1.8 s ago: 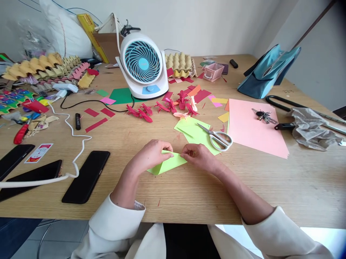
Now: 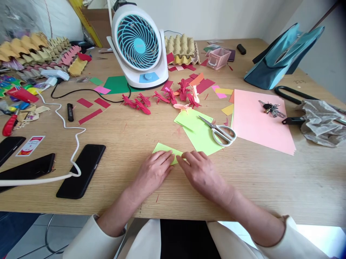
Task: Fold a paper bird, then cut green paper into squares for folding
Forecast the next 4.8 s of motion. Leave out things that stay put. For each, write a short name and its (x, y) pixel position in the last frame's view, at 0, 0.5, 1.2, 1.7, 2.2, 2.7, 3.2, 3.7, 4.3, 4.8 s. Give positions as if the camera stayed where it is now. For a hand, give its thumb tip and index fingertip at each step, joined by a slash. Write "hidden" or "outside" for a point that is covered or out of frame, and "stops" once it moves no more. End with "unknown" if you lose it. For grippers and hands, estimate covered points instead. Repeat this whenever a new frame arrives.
folded light green paper: (168, 153) (171, 153) (169, 153) (165, 153) (165, 154) (163, 154) (166, 157) (166, 158) (166, 161) (169, 162)
left hand: (172, 166)/(176, 157) (171, 166)/(177, 157) (173, 168)/(176, 157) (175, 172)/(178, 156) (175, 174)/(179, 158) (176, 178)/(178, 159) (169, 188)/(165, 164) (165, 193)/(159, 167) (159, 170)/(157, 151) (162, 170)/(160, 164)
right hand: (185, 165)/(179, 162) (182, 174)/(176, 164) (180, 175)/(178, 160) (178, 176)/(177, 159) (176, 177)/(179, 161) (176, 183)/(178, 161) (178, 184)/(186, 158) (181, 178)/(189, 160) (188, 168)/(184, 165) (183, 173)/(179, 159)

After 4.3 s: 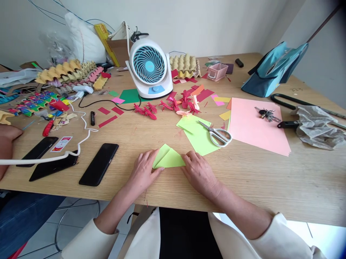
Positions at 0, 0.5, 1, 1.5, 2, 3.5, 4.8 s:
folded light green paper: (168, 158) (171, 159) (174, 149) (178, 144) (192, 133) (192, 129) (172, 128)
left hand: (161, 166)/(161, 149) (164, 166)/(163, 160) (164, 152)/(160, 154) (171, 146)/(166, 130) (187, 140)/(181, 144) (186, 135)/(189, 135) (168, 126)/(168, 121)
right hand: (187, 165)/(184, 162) (182, 169)/(179, 156) (182, 159)/(184, 141) (186, 151)/(187, 145) (189, 147)/(188, 141) (185, 147)/(188, 150) (217, 136)/(217, 132)

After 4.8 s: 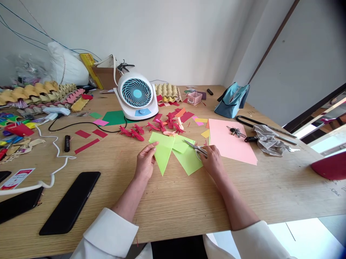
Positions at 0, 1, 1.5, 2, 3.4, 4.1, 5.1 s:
folded light green paper: (162, 150) (155, 149) (157, 149) (157, 149) (180, 149) (178, 148) (175, 152)
white-handled scissors: (198, 149) (184, 158) (188, 154) (188, 155) (197, 151) (196, 151) (193, 152)
left hand: (159, 148)/(158, 143) (152, 146)/(150, 142) (154, 147)/(153, 143) (154, 146)/(154, 141) (177, 163)/(182, 161) (174, 160)/(177, 157) (171, 157)/(175, 150)
right hand: (202, 153)/(202, 150) (191, 161)/(189, 159) (194, 158)/(194, 156) (185, 162)/(188, 165) (187, 156)/(190, 155) (184, 158)/(189, 157) (182, 158)/(188, 159)

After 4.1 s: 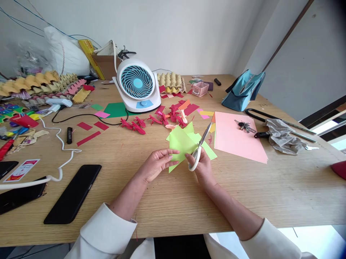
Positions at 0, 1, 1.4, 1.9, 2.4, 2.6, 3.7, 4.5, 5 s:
folded light green paper: (181, 143) (177, 147) (166, 143) (151, 135) (153, 137) (154, 139) (158, 141) stops
white-handled scissors: (200, 147) (197, 149) (193, 149) (181, 167) stops
left hand: (175, 156)/(179, 153) (172, 153)/(176, 145) (164, 147)/(165, 140) (152, 143)/(151, 133) (153, 144)/(151, 133) (156, 145)/(154, 134) (158, 148)/(159, 137) stops
right hand: (186, 154)/(192, 153) (184, 154)/(191, 155) (183, 155)/(186, 155) (177, 171)/(183, 177) (178, 172)/(179, 179) stops

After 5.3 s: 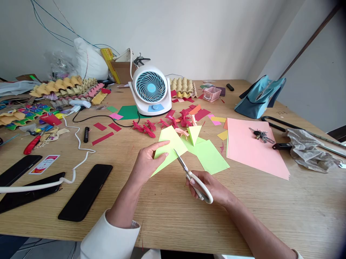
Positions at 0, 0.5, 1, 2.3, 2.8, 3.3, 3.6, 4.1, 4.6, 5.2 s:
folded light green paper: (170, 146) (168, 146) (168, 147) (173, 151) (174, 152) (173, 153) (172, 156) (175, 159) (176, 160) (172, 164)
left hand: (169, 153)/(169, 142) (168, 153)/(169, 142) (168, 153)/(166, 147) (174, 158)/(172, 151) (174, 159)/(172, 151) (171, 154)/(171, 152) (172, 155)/(173, 152) (176, 158)/(176, 155) (177, 159)/(176, 155) (174, 155)/(174, 152)

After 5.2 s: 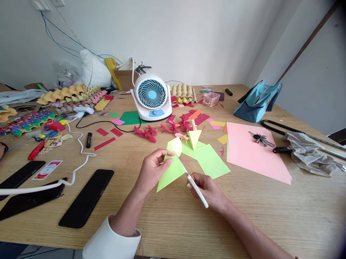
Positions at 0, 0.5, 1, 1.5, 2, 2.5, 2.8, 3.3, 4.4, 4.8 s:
folded light green paper: (172, 168) (172, 170) (173, 172) (173, 173) (174, 175) (177, 179) (176, 180) (175, 180) (177, 177) (172, 169)
white-handled scissors: (190, 178) (190, 179) (190, 179) (191, 179) (192, 179) (192, 179) (192, 178) (191, 178) (193, 171) (197, 162)
left hand: (175, 160)/(174, 157) (173, 158)/(173, 158) (174, 158)/(175, 159) (174, 158)/(175, 158) (175, 159)/(177, 160) (178, 161)/(181, 163) (178, 161)/(181, 164) (178, 161)/(181, 163) (178, 162)/(181, 163) (173, 157)/(172, 155)
right hand: (185, 184)/(192, 190) (185, 185)/(190, 190) (185, 184)/(192, 190) (185, 185)/(190, 190) (187, 185)/(193, 191) (184, 188)/(192, 188) (185, 187)/(192, 188) (183, 188)/(193, 188) (189, 181)/(195, 183) (195, 171)/(201, 176)

